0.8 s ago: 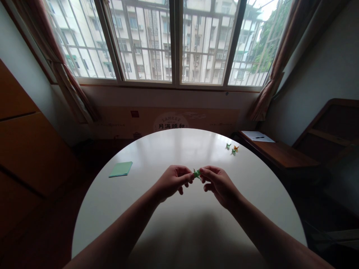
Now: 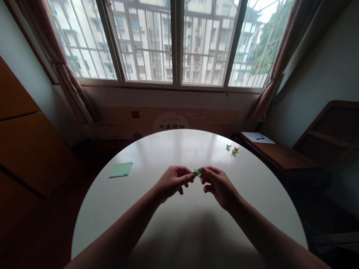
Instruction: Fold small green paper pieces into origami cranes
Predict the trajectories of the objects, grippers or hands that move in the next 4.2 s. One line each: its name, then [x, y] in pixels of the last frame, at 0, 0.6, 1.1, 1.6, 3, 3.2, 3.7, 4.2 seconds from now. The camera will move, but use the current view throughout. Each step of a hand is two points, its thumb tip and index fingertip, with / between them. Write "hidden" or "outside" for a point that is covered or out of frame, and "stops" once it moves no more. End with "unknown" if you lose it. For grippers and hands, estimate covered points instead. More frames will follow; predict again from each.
green origami crane: [197, 173] [194, 170] [195, 172] [222, 165] [242, 152] stops
left hand: [197, 176]/[195, 181] [195, 174]/[192, 179] [184, 163]/[186, 174] [187, 170]/[186, 178] [191, 172]/[188, 179] [190, 172]/[188, 178] [189, 172]/[188, 177] [186, 174]/[186, 177]
right hand: [202, 168]/[200, 174] [196, 174]/[196, 175] [200, 172]/[200, 173] [224, 165]/[226, 163] [245, 150]/[244, 150] [244, 150]/[244, 150] [247, 149]/[246, 148] [242, 169]/[242, 155]

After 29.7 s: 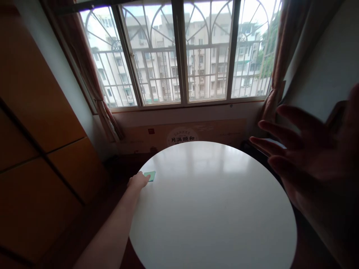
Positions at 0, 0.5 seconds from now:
stack of green paper squares: [149, 176] [159, 176]
left hand: [148, 177]/[143, 176] [161, 176]/[159, 172]
right hand: [267, 159]/[339, 100] [213, 160]/[220, 144]

